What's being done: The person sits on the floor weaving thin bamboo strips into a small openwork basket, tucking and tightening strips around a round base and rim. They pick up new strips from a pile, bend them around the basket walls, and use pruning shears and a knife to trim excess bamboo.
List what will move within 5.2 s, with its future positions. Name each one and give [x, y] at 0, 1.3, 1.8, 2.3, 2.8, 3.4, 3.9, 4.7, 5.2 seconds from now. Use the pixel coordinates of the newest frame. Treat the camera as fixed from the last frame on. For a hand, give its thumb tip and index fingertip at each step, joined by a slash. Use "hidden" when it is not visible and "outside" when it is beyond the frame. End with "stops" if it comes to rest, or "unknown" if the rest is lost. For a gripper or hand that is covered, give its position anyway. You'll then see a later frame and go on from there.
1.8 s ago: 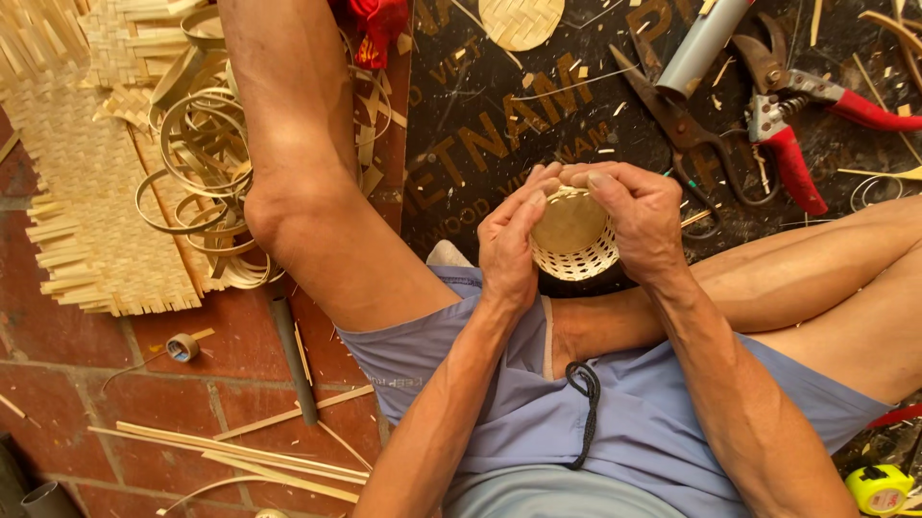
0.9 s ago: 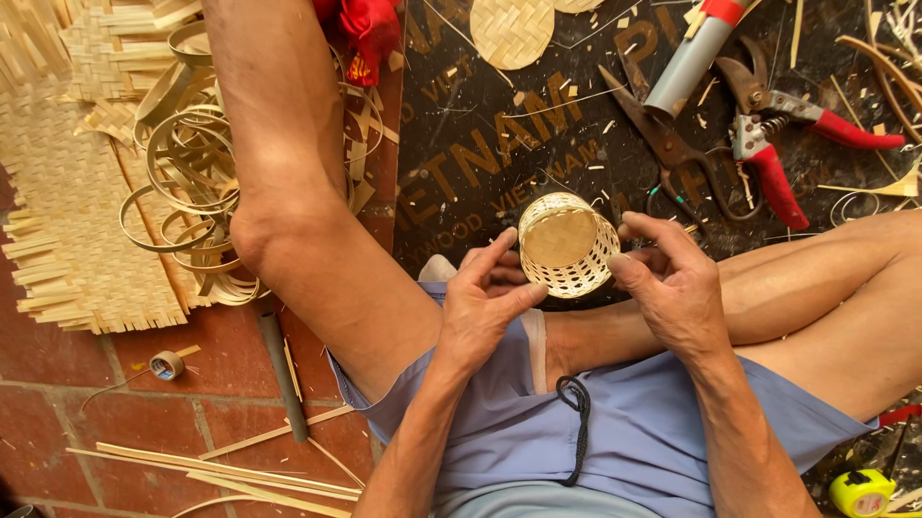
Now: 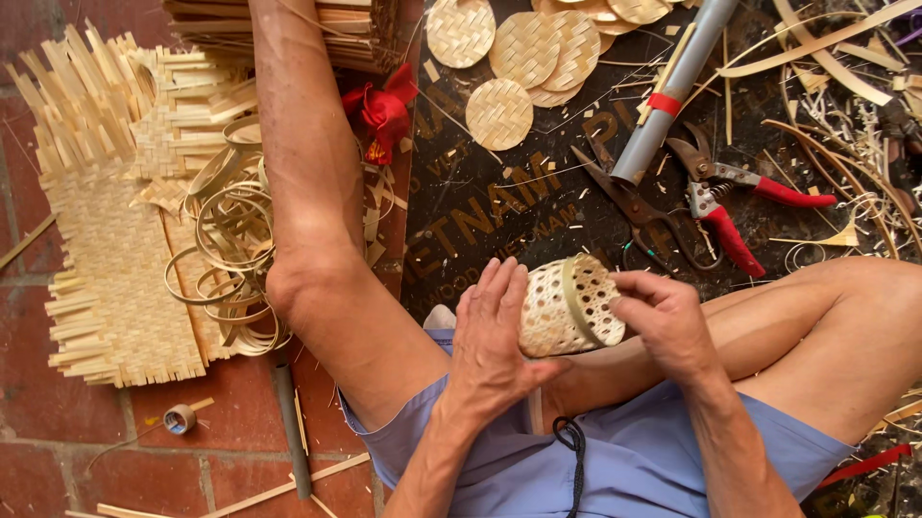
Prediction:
small openwork bamboo basket: [571, 305] [568, 391] [566, 403] [566, 299] [558, 298] [561, 292] [554, 276] stops
thin curved bamboo strip: hidden hidden hidden hidden hidden hidden [864, 144] [720, 287] [654, 353]
left hand: [559, 363]/[518, 271] [522, 408]/[569, 335] [503, 409]/[584, 359] [530, 345]/[513, 279] [524, 312]/[519, 295] [542, 268]/[542, 255] [560, 265]/[555, 233] [639, 373]/[649, 374] [648, 365]/[662, 360]
right hand: [612, 300]/[600, 282] [612, 352]/[614, 338] [610, 368]/[617, 347] [609, 297]/[607, 281] [596, 289]/[593, 280] [729, 170]/[737, 156] [823, 181]/[841, 163] outside [908, 204]/outside

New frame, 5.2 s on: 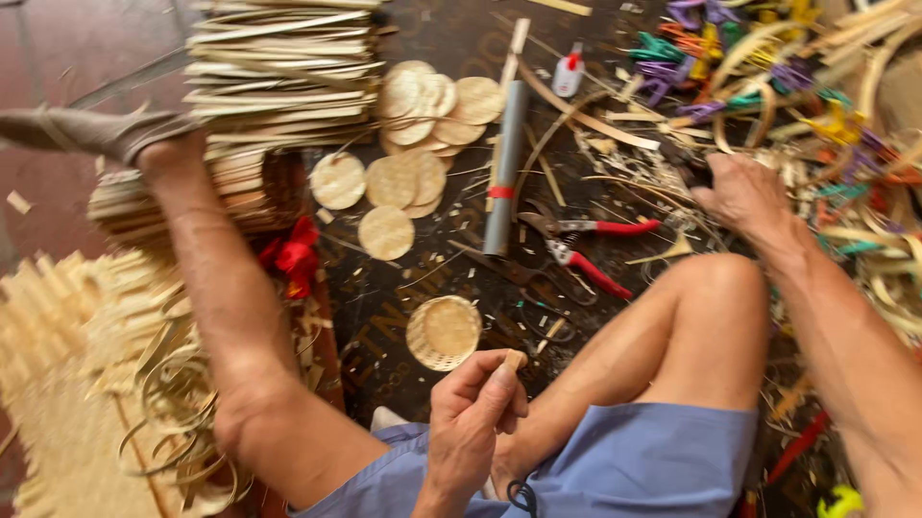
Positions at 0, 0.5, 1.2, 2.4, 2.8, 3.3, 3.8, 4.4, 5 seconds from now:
small openwork bamboo basket: [444, 332] [444, 332] [444, 332] [444, 332] [444, 332] [444, 322] [447, 322] [439, 317] [433, 317]
thin curved bamboo strip: [513, 360] [466, 358] [561, 343] [447, 356] [440, 301] [441, 297] [445, 299] [438, 298] [436, 298]
left hand: [508, 371]/[524, 364] [343, 358]/[365, 359] [395, 373]/[394, 352] [402, 449]/[412, 428] [446, 383]/[444, 369] [458, 350]/[449, 353] [448, 370]/[443, 366] [439, 364]/[437, 361] [434, 373]/[428, 363]
right hand: [682, 186]/[703, 166] [621, 281]/[607, 277] [688, 324]/[665, 336] [525, 388]/[511, 375] [496, 362]/[484, 347] [486, 370]/[473, 348] [489, 364]/[471, 348] [483, 360]/[466, 340] [480, 367]/[457, 346]

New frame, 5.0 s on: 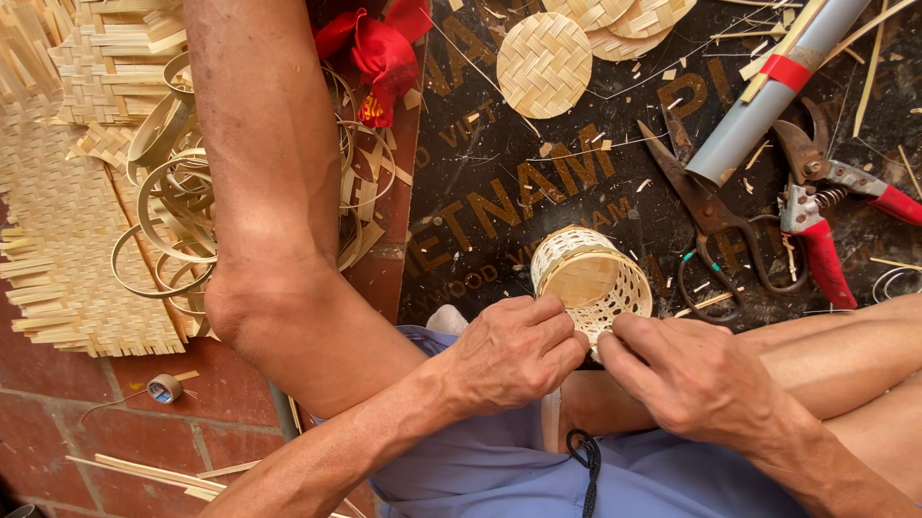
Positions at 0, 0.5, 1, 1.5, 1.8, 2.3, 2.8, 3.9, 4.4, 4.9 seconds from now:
small openwork bamboo basket: [589, 281] [578, 281] [575, 273] [577, 270] [578, 271] [574, 283] [572, 285] [556, 292] [558, 289] [569, 298]
thin curved bamboo strip: [602, 252] [595, 253] [591, 250] [590, 252] [591, 253] [585, 260] [581, 269] [529, 286] [619, 343] [668, 297]
left hand: [568, 362]/[565, 349] [561, 358]/[545, 358] [553, 354]/[538, 352] [551, 353]/[562, 327] [555, 359]/[568, 328] [555, 358]/[558, 337] [548, 355]/[551, 338] [555, 371]/[564, 347] [559, 363]/[563, 340] [559, 357]/[573, 335]
right hand: [631, 375]/[609, 335] [606, 344]/[590, 311] [619, 354]/[597, 328] [625, 363]/[596, 319] [618, 360]/[591, 312] [618, 356]/[599, 327] [610, 351]/[596, 325] [564, 284]/[573, 270] [575, 265]/[564, 228] [639, 329]/[632, 306]

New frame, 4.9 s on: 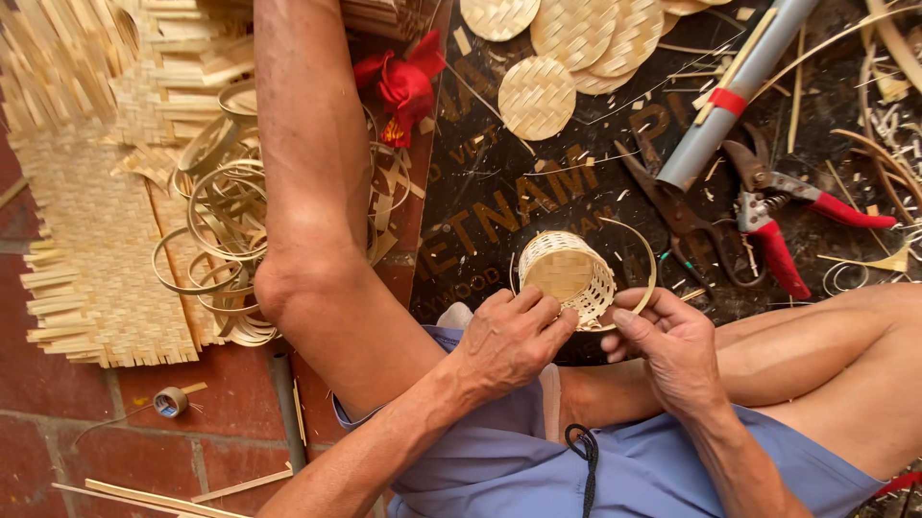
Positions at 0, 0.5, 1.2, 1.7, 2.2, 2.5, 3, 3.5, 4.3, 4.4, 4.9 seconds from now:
thin curved bamboo strip: [650, 281] [717, 265] [857, 128] outside hidden hidden hidden hidden hidden hidden hidden
bamboo rim ring: hidden hidden hidden hidden [166, 236] [178, 192] [526, 260] [594, 319] [579, 347] [577, 344] [575, 331]
left hand: [559, 333]/[570, 312] [508, 347]/[494, 310] [304, 307]/[286, 299] [280, 310]/[265, 304] [199, 240]/[194, 242] [157, 186]/[164, 177] [449, 242]/[437, 217] [549, 292]/[549, 271] [554, 330]/[543, 303] [547, 321]/[537, 302] [546, 317]/[533, 297]
right hand: [627, 314]/[620, 297] [783, 243]/[769, 223] [884, 110]/[883, 86] [852, 28]/[839, 21] [648, 17]/[644, 21] [672, 99]/[673, 97] [640, 274]/[614, 238] [642, 295]/[639, 257] [591, 312]/[593, 280] [592, 321]/[603, 283] [608, 304]/[607, 281]

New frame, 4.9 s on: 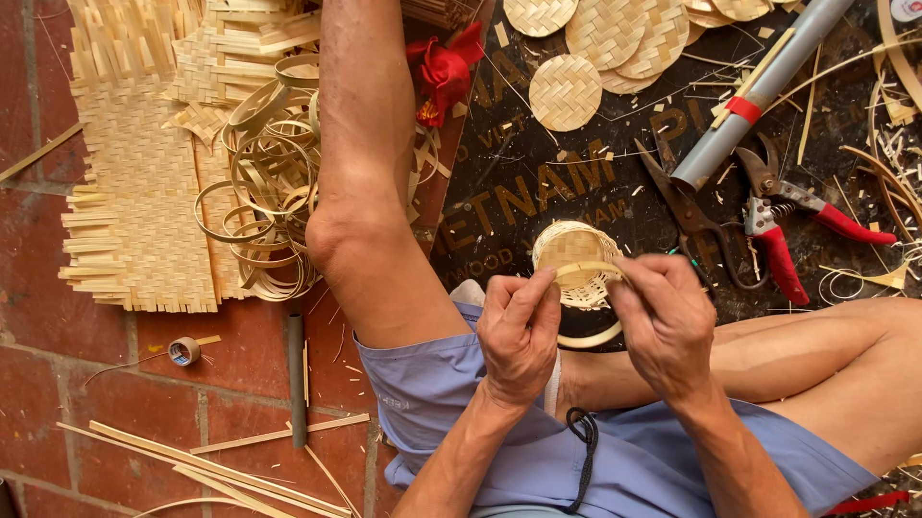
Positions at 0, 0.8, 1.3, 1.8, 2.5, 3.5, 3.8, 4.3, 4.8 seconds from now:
small openwork bamboo basket: [576, 263] [576, 263] [574, 277] [572, 277] [580, 280] [582, 286] [581, 288] [590, 286] [597, 291]
bamboo rim ring: [583, 305] [574, 272] [574, 275] [572, 272] [580, 274] [582, 279] [581, 280] [591, 280] [597, 288]
left hand: [558, 290]/[549, 268] [556, 273]/[542, 246] [550, 269]/[547, 251] [546, 255]/[550, 243] [549, 248]/[562, 237] [547, 247]/[571, 242] [548, 245]/[570, 240] [563, 253]/[578, 242] [568, 252]/[587, 245]
right hand: [616, 284]/[618, 262] [596, 244]/[604, 232] [598, 246]/[605, 239] [591, 242]/[604, 240] [590, 239]/[595, 236] [584, 249]/[596, 245] [580, 249]/[593, 246] [610, 254]/[620, 254] [612, 262]/[628, 261]

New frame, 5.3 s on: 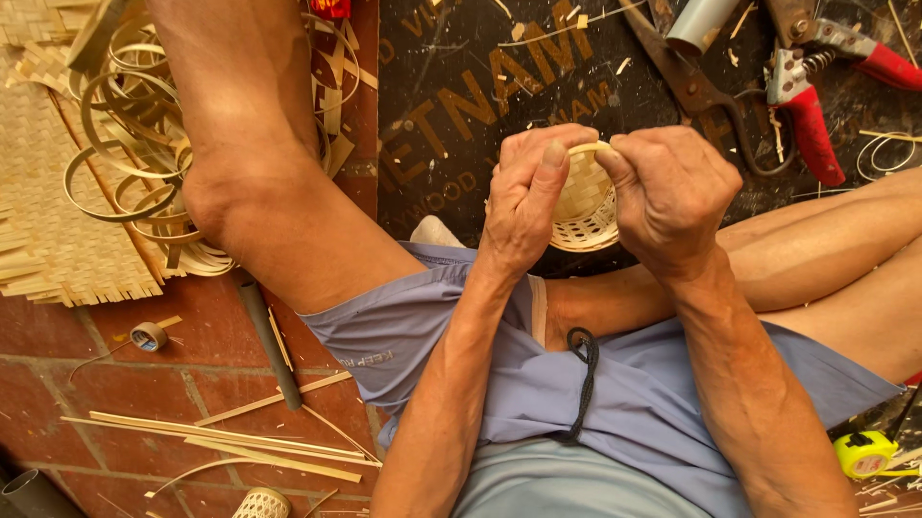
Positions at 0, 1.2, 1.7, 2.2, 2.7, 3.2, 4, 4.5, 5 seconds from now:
small openwork bamboo basket: [583, 200] [587, 196] [592, 200] [577, 198] [586, 200] [578, 209] [584, 218] stops
bamboo rim ring: [583, 193] [587, 192] [592, 202] [578, 206] [588, 207] [583, 224] [589, 235] stops
left hand: [559, 151]/[588, 140] [557, 142]/[575, 120] [563, 150]/[575, 130] [533, 202]/[529, 181] [547, 253]/[544, 213] [542, 280]/[538, 251] [550, 296]/[555, 277] [555, 292]/[574, 269] [545, 291]/[566, 265]
right hand: [600, 148]/[619, 148] [615, 140]/[599, 136] [638, 184]/[635, 170] [621, 198]/[626, 181] [636, 186]/[633, 175] [609, 253]/[595, 229] [589, 293]/[589, 282] [606, 284]/[583, 254] [625, 295]/[598, 259]

